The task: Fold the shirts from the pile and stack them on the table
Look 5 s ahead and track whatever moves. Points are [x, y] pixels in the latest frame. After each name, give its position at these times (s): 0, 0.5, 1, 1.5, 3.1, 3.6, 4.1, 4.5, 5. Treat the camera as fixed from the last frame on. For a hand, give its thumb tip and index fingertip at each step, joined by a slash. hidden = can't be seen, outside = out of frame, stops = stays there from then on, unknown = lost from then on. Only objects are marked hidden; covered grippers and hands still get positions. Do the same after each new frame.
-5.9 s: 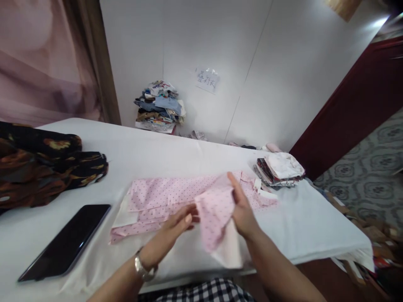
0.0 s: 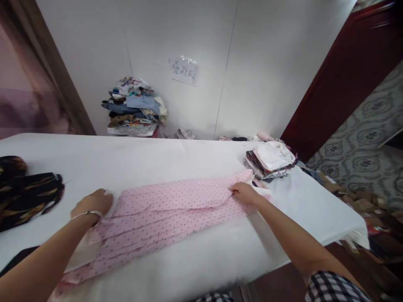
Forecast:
pink polka-dot shirt: [173, 214] [189, 208] [194, 206] [195, 206] [182, 210] [172, 212] [203, 209] [224, 203] [220, 207]
left hand: [113, 194]/[106, 196] [113, 198]/[103, 201] [109, 206]/[102, 204] [106, 210]/[96, 213] [100, 215]/[97, 218] unknown

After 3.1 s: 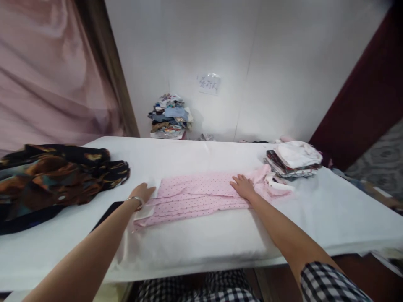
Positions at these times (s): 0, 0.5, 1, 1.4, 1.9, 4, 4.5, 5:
pink polka-dot shirt: [208, 194] [201, 193] [226, 193] [245, 190] [241, 191] [234, 192] [233, 192] [227, 189]
right hand: [231, 182]/[232, 178] [214, 186]/[216, 179] [200, 195]/[200, 188] [229, 171]/[225, 169] [210, 185]/[210, 171] [240, 187]/[237, 180] [242, 195]/[241, 183] [238, 193]/[235, 183]

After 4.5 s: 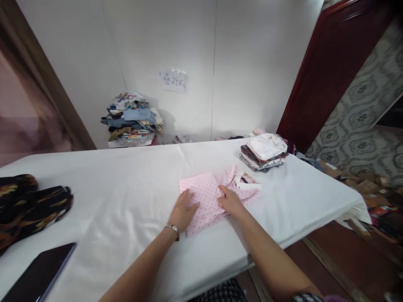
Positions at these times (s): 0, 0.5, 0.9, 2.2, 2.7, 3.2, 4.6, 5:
pink polka-dot shirt: [211, 198] [204, 196] [185, 205] [186, 204] [186, 205] [184, 206] [191, 203] [190, 204]
left hand: [196, 202]/[193, 193] [182, 188]/[174, 180] [157, 204]/[148, 195] unknown
right hand: [221, 199]/[219, 185] [216, 198]/[212, 188] [221, 176]/[218, 173] [198, 190]/[201, 180] [200, 185]/[204, 176] [189, 198]/[190, 184] [204, 197]/[200, 185] [199, 195]/[196, 189]

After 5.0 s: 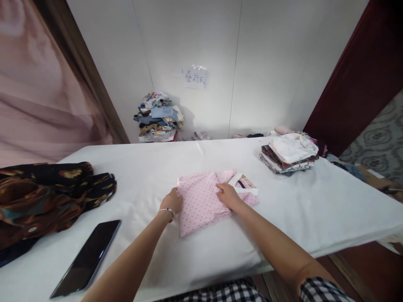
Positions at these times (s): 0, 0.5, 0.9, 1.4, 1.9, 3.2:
pink polka-dot shirt: [208, 199] [212, 199] [210, 198] [206, 150] [202, 204] [202, 206]
left hand: [180, 196]/[177, 190] [203, 177]/[199, 169] unknown
right hand: [218, 192]/[215, 185] [239, 212]/[239, 213] [225, 204]/[223, 210] [227, 156]/[227, 155] [229, 214]/[219, 212] [203, 202]/[202, 190]

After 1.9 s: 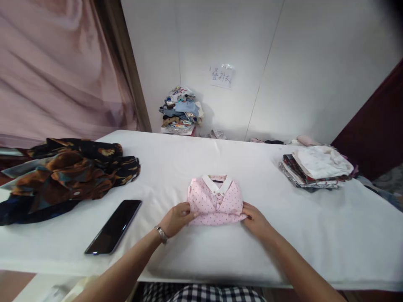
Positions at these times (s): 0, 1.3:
left hand: [197, 213]/[191, 220] [216, 202]/[211, 190]
right hand: [243, 218]/[233, 214] [216, 199]/[216, 188]

